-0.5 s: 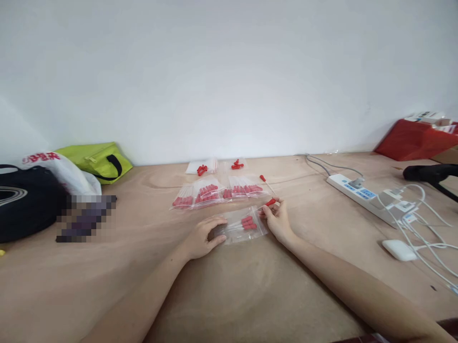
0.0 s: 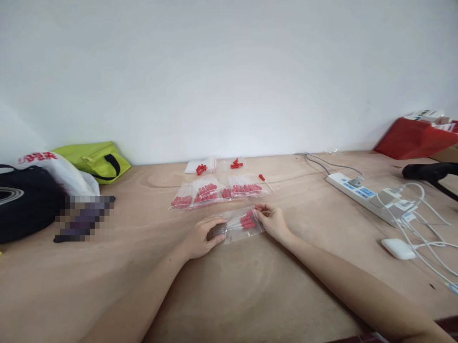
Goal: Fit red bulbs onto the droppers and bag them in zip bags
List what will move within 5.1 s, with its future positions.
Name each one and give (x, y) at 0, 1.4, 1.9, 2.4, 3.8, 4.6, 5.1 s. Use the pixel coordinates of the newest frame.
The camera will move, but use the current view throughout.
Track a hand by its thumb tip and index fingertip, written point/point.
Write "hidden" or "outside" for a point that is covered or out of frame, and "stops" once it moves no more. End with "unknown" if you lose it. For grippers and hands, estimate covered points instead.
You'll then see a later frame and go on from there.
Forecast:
clear zip bag of droppers: (240, 224) (242, 223) (241, 223) (241, 221) (242, 225) (239, 234) (244, 222)
dropper with red bulb: (266, 182) (279, 193) (272, 208) (271, 210) hidden hidden hidden
left hand: (224, 236)/(228, 223) (222, 238)/(233, 230) (223, 237)/(233, 229) (223, 236)/(233, 226) (221, 235)/(233, 226) (236, 240)/(237, 227) (240, 251)/(244, 236)
right hand: (253, 211)/(255, 210) (275, 191)/(286, 177) (268, 207)/(276, 196) (270, 207)/(277, 205) (254, 220)/(254, 220) (252, 234)/(257, 228) (263, 240)/(258, 229)

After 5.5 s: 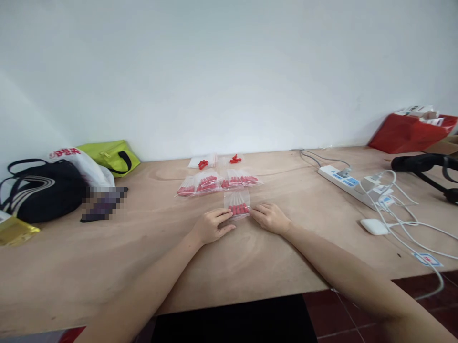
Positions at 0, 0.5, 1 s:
left hand: (233, 225)/(235, 216) (224, 217)/(230, 215) (225, 215)/(226, 216)

